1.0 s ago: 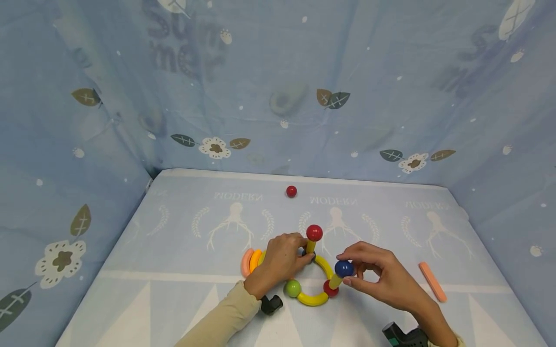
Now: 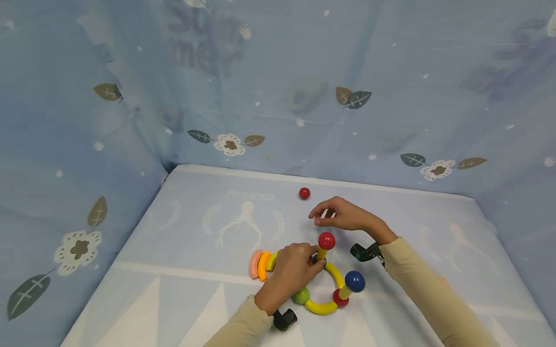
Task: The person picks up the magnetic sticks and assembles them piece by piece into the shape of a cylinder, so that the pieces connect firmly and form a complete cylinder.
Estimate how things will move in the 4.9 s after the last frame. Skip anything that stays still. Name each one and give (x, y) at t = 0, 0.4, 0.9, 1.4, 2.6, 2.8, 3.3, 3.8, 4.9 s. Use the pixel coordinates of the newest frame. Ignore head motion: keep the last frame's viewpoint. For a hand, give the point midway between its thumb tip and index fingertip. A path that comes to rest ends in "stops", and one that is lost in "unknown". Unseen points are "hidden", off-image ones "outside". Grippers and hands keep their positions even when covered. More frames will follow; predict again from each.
yellow curved magnetic stick: (272, 260) (272, 260) (274, 257) (274, 255) (307, 227) (318, 226) (362, 236) (355, 249) (352, 253)
right hand: (310, 223) (284, 240) (286, 251) (288, 248) (307, 229) (318, 230) (355, 235) (349, 248) (359, 249)

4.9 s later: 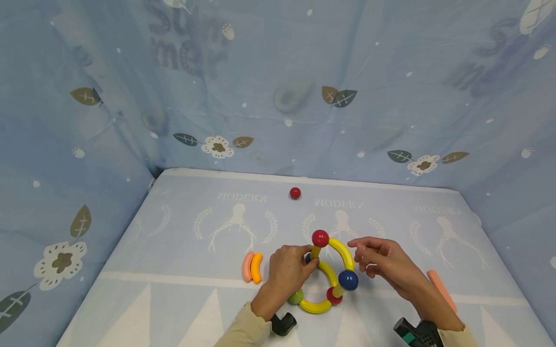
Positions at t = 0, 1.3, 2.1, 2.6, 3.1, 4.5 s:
pink straight magnetic stick: (442, 290) (424, 291) (316, 311) (298, 291) stops
left hand: (314, 254) (314, 256) (314, 259) (314, 258) (314, 258) (297, 193)
right hand: (351, 246) (426, 299) (309, 314) (293, 297) (292, 297) (331, 291)

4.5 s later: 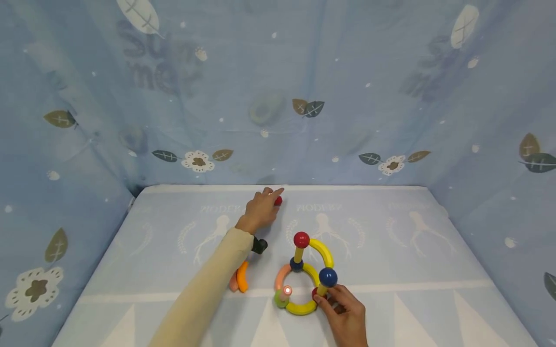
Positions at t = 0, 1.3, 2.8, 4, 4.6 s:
red magnetic ball: (278, 200) (290, 287) (287, 283) stops
orange curved magnetic stick: (242, 277) hidden (243, 278) (281, 255) (285, 255)
left hand: (279, 200) (295, 295) (236, 272) (285, 252) (273, 248)

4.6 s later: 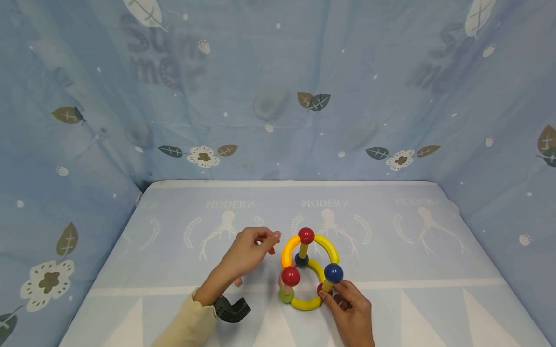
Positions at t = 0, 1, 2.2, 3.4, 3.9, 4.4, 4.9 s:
pink curved magnetic stick: (238, 281) (251, 296) (331, 291) (327, 289) (323, 290) (326, 289) (322, 286)
left hand: (277, 242) (250, 300) (322, 295) (325, 291) (324, 294) (324, 292) (321, 289)

